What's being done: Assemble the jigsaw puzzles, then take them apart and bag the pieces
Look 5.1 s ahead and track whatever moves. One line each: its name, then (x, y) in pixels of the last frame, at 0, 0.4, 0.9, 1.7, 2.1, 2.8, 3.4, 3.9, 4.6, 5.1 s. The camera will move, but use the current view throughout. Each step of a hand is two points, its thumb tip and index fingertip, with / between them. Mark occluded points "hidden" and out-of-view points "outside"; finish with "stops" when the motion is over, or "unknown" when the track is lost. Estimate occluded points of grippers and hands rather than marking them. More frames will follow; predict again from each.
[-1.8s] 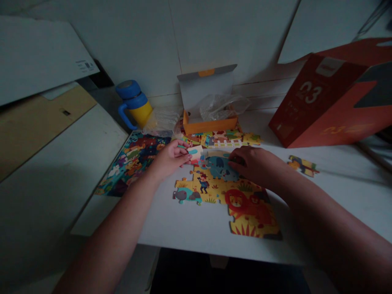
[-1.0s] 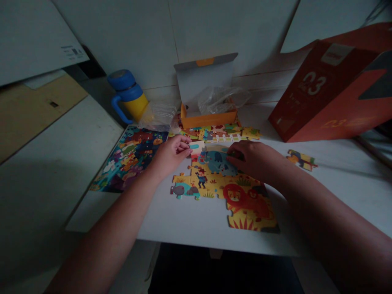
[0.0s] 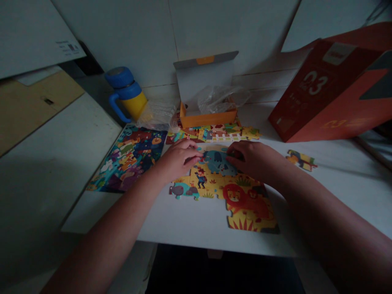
yellow puzzle piece with orange animal: hidden hidden hidden hidden hidden hidden hidden (129, 156) (172, 162) (181, 168)
left hand: (199, 158)/(204, 158) (203, 164)/(209, 160) (181, 156)/(178, 146) (184, 161)/(179, 148) (187, 159)/(183, 146) (189, 157)/(192, 152) (183, 154)/(184, 149) (141, 166)/(127, 159) (172, 158)/(172, 157) (184, 163)/(184, 161)

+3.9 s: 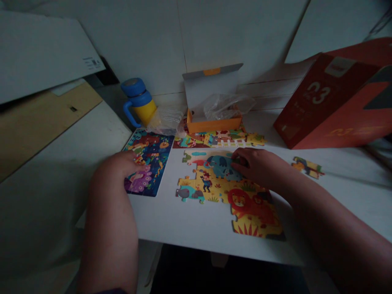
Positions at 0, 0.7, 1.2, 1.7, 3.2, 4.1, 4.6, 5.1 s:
yellow puzzle piece with orange animal: (138, 158) (179, 165) (187, 172) (188, 171) (188, 170) (190, 173) stops
left hand: (149, 168)/(137, 161) (179, 161)/(179, 160) (190, 166)/(190, 164) (190, 165)/(191, 162) (195, 179)/(196, 167) (196, 165)/(194, 164) (190, 151)/(194, 143) (182, 147)/(183, 148)

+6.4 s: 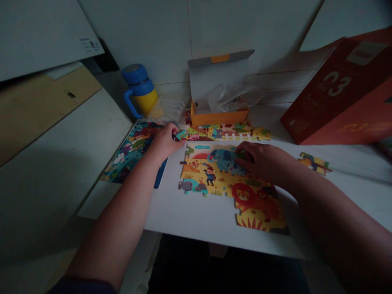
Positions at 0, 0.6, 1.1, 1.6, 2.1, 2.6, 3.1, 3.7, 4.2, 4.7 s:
teal crocodile corner puzzle piece: (181, 136) (187, 146) (185, 168) (170, 183) (170, 183) (170, 183) (170, 183) (170, 183) (170, 183) (170, 209)
teal and green edge puzzle piece: hidden hidden hidden (302, 181) (303, 180) (303, 180) (258, 193) (196, 212) stops
left hand: (182, 142)/(178, 133) (186, 143)/(186, 135) (183, 165)/(186, 159) (176, 171)/(180, 167) (174, 174)/(181, 173) (177, 180)/(185, 176) (182, 183)/(190, 180) (182, 181)/(189, 178) (181, 183)/(187, 181) (178, 201)/(182, 200)
right hand: (238, 160)/(238, 154) (238, 160)/(238, 154) (237, 160)/(237, 154) (298, 127)/(297, 130) (291, 180)/(313, 177) (287, 178)/(305, 177) unknown

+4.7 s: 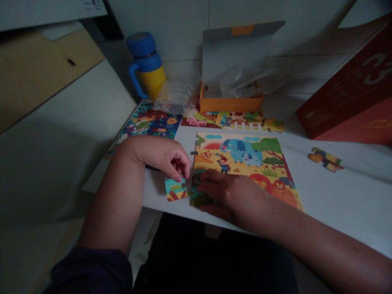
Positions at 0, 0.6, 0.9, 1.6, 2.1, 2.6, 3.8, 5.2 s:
teal crocodile corner puzzle piece: (176, 189) (179, 196) (181, 193) (181, 194) (182, 195) (183, 190) stops
left hand: (181, 183)/(186, 183) (186, 190)/(188, 186) (188, 187)/(192, 182) (189, 184)/(191, 178) (182, 186)/(182, 180) (184, 182)/(185, 179) (194, 181)/(186, 177) (198, 147)/(190, 151)
right hand: (204, 208)/(202, 196) (205, 208)/(201, 197) (204, 207)/(202, 195) (205, 208)/(201, 194) (205, 207)/(193, 194) (206, 207)/(190, 204) (213, 191)/(213, 192) (218, 178)/(219, 179)

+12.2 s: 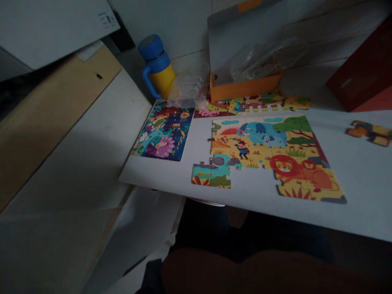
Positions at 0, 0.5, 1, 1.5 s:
cream and green puzzle piece: (157, 123) (157, 123) (158, 119) (186, 118)

